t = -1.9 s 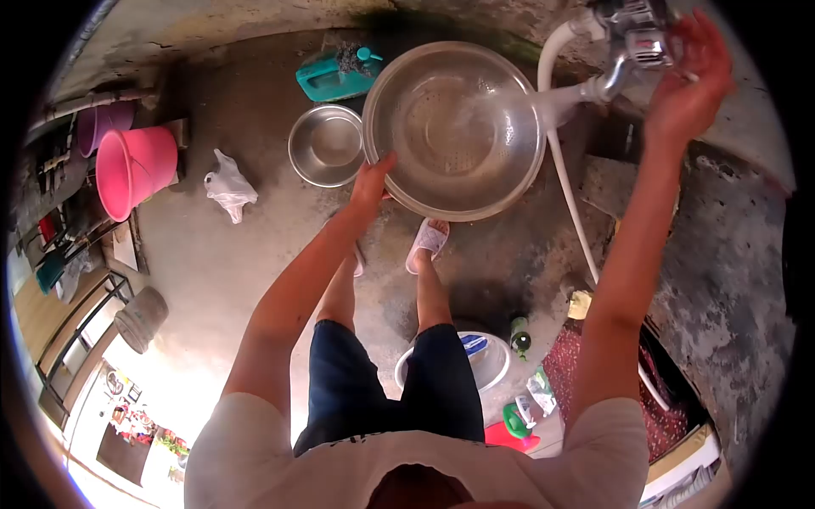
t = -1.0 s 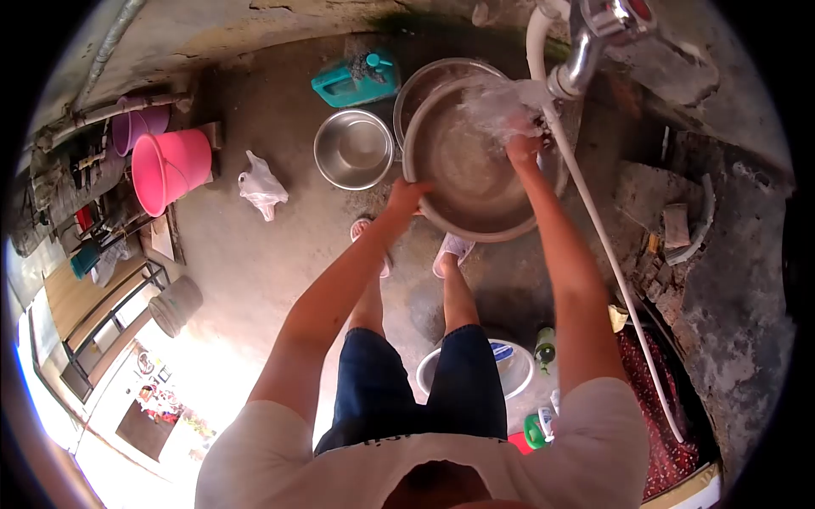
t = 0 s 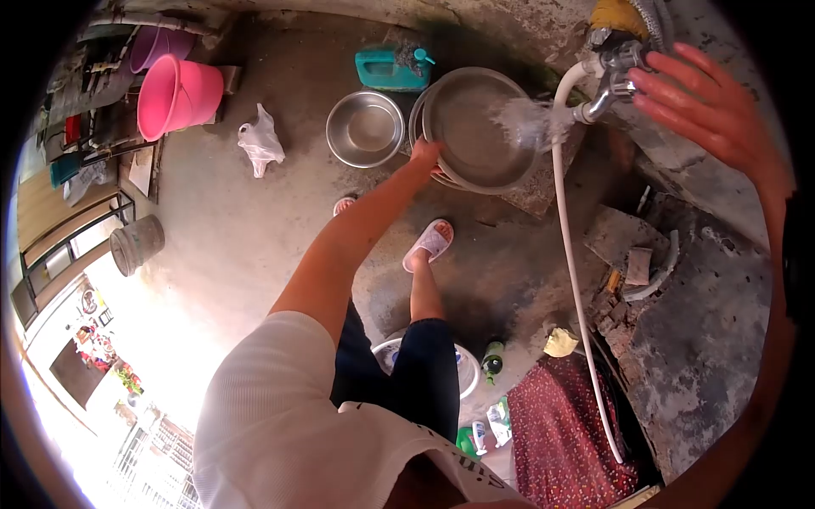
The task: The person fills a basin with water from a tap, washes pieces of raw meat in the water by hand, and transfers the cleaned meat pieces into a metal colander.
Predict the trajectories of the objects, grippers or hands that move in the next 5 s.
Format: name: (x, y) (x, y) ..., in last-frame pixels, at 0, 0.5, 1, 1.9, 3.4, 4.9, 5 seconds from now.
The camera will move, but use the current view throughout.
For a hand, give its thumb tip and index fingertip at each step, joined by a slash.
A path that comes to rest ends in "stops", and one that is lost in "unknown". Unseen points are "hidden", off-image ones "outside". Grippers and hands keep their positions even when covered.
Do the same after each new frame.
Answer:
perforated metal colander: (484, 130) (483, 127) (353, 126) (360, 132) stops
chrome tap handle: (632, 79) (621, 100) (647, 98) hidden hidden hidden hidden
left hand: (443, 143)/(435, 137) (437, 158)/(440, 125) (330, 163)/(311, 150) (380, 186)/(372, 166) unknown
right hand: (676, 121)/(653, 93) (633, 118)/(626, 74) (630, 216)/(643, 192) (451, 217)/(452, 214) unknown

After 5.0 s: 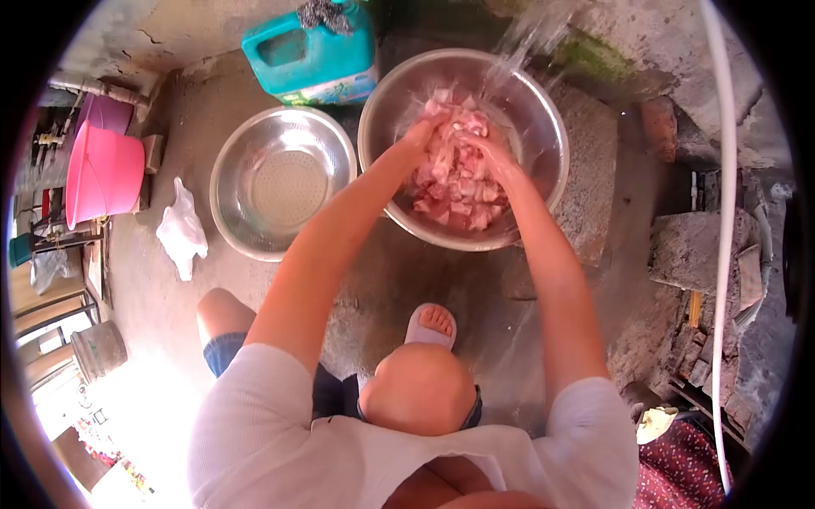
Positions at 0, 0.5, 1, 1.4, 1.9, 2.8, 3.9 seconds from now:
raw meat pieces: (456, 160) (464, 158) (459, 151) (460, 163) (465, 145) (454, 152) (441, 171)
left hand: (444, 115)/(452, 121) (449, 144)/(459, 156) (448, 157)/(455, 168) (413, 129)/(416, 136) (400, 180)/(411, 148) (330, 222)/(330, 176) (450, 184)/(458, 174)
right hand: (462, 136)/(469, 121) (468, 152)/(464, 157) (460, 175)/(478, 158) (498, 131)/(506, 138) (454, 176)/(450, 154) (414, 145)/(415, 135) (460, 179)/(461, 165)

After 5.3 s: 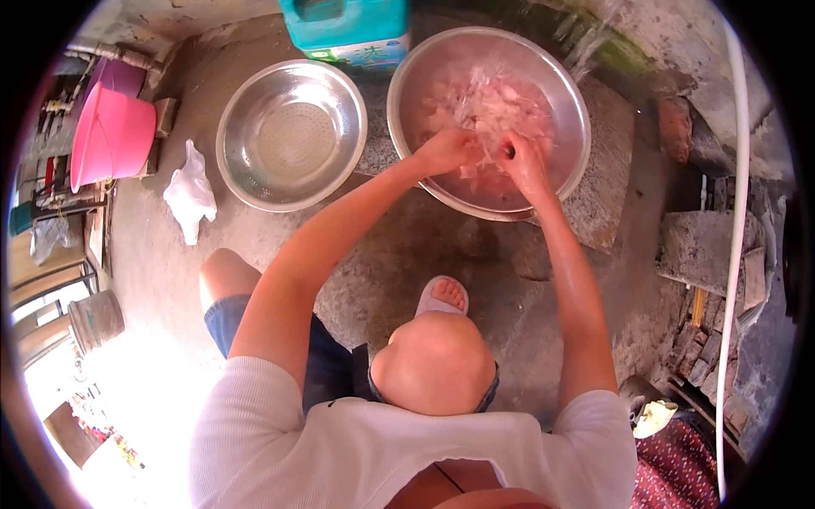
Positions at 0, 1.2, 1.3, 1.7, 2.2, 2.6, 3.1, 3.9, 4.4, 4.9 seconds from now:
white plastic bag: (190, 195) (183, 197) (180, 202) (196, 229) (213, 240) (213, 224) (184, 201) (219, 219) (221, 214) (231, 214)
left hand: (479, 157)/(477, 152) (187, 192)/(174, 183) (194, 197)/(190, 187) (207, 236)/(207, 232) (207, 219)/(196, 205) (188, 212)/(198, 208) (173, 230)/(182, 217) (186, 234)/(195, 224) (208, 231)/(195, 212) (246, 269)/(248, 260)
right hand: (505, 151)/(504, 142) (208, 185)/(217, 190) (178, 192)/(186, 197) (221, 218)/(224, 223) (256, 236)/(249, 231) (265, 220)/(273, 218) (263, 219)/(254, 211) (247, 190)/(258, 191) (250, 209)/(254, 206) (235, 185)/(234, 169)

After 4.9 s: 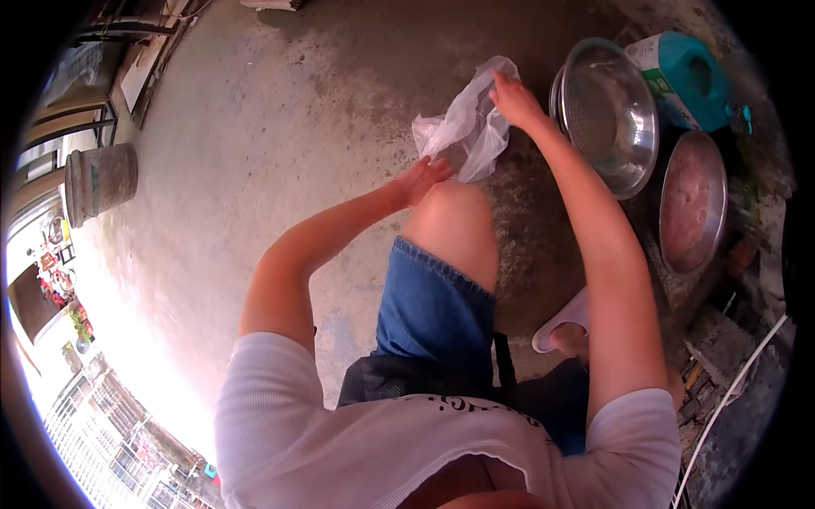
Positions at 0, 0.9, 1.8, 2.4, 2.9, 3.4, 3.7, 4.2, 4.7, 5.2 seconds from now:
white plastic bag: (469, 125) (479, 150) stops
raw meat pieces: (685, 206) (685, 206) (691, 206) (688, 202) (675, 188) (689, 207) (687, 210) (676, 187) (702, 218) (683, 221)
left hand: (441, 194)/(448, 184) (697, 214)/(700, 210) (661, 241)/(661, 229) (657, 232)/(653, 222) (659, 178)/(654, 170) (691, 203)/(687, 204) (695, 185)/(686, 200) (682, 173)/(674, 174) (707, 202)/(704, 213) (690, 202)/(690, 203)
right hand: (493, 98)/(494, 79) (731, 307)/(732, 297) unknown

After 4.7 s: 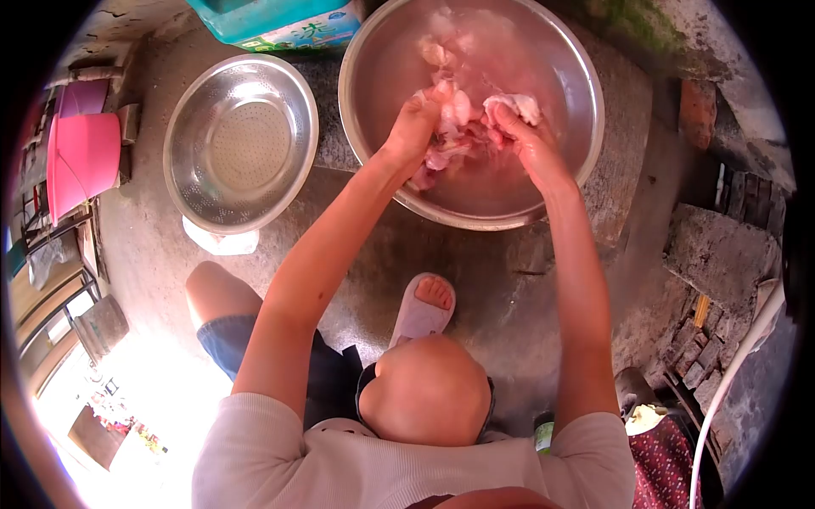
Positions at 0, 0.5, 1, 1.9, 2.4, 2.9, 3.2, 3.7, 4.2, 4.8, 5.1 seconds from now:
raw meat pieces: (466, 115) (459, 140) (469, 162) (466, 145) (458, 142) (482, 156) (478, 153) (469, 145) (482, 135) (496, 130) (489, 132)
left hand: (446, 83)/(467, 103) (409, 114)/(441, 107) (423, 124)/(456, 138) (454, 142)/(456, 124) (449, 140)/(453, 147) (421, 107)/(429, 110) (441, 131)/(449, 123) (453, 137)/(462, 144) (459, 124)/(458, 117) (455, 118)/(452, 112) (428, 95)/(435, 106)
right hand: (498, 105)/(489, 108) (518, 133)/(520, 120) (475, 167)/(474, 155) (466, 125)/(467, 103) (466, 156)/(461, 145) (521, 136)/(507, 131) (534, 139)/(521, 116) (473, 162)/(473, 123) (517, 129)/(502, 125) (563, 123)/(551, 121) (583, 128)/(571, 130)

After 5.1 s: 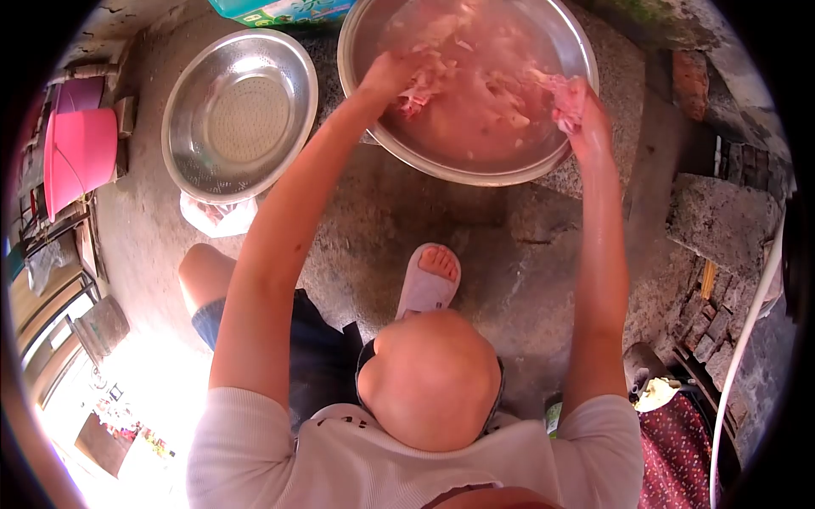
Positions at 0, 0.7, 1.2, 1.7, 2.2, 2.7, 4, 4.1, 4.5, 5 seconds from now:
raw meat pieces: (486, 89) (463, 85) (463, 83) (457, 83) (455, 86) (467, 95) (534, 94) (533, 89) (495, 81) (481, 78)
left hand: (425, 56)/(432, 67) (438, 52)/(460, 53) (390, 32)/(411, 32) (422, 57)/(440, 67) (365, 34)/(391, 38) (413, 70)/(417, 64) (396, 38)/(398, 65) (419, 67)/(423, 76) (516, 59)/(521, 59) (431, 25)/(435, 40)
right hand: (577, 83)/(566, 85) (460, 95)/(466, 66) (507, 97)/(498, 108) (452, 107)/(465, 112) (497, 121)/(497, 134) (480, 101)/(470, 98) (553, 58)/(547, 66) (545, 53)/(538, 64) (511, 58)/(501, 53) (542, 56)/(534, 60)

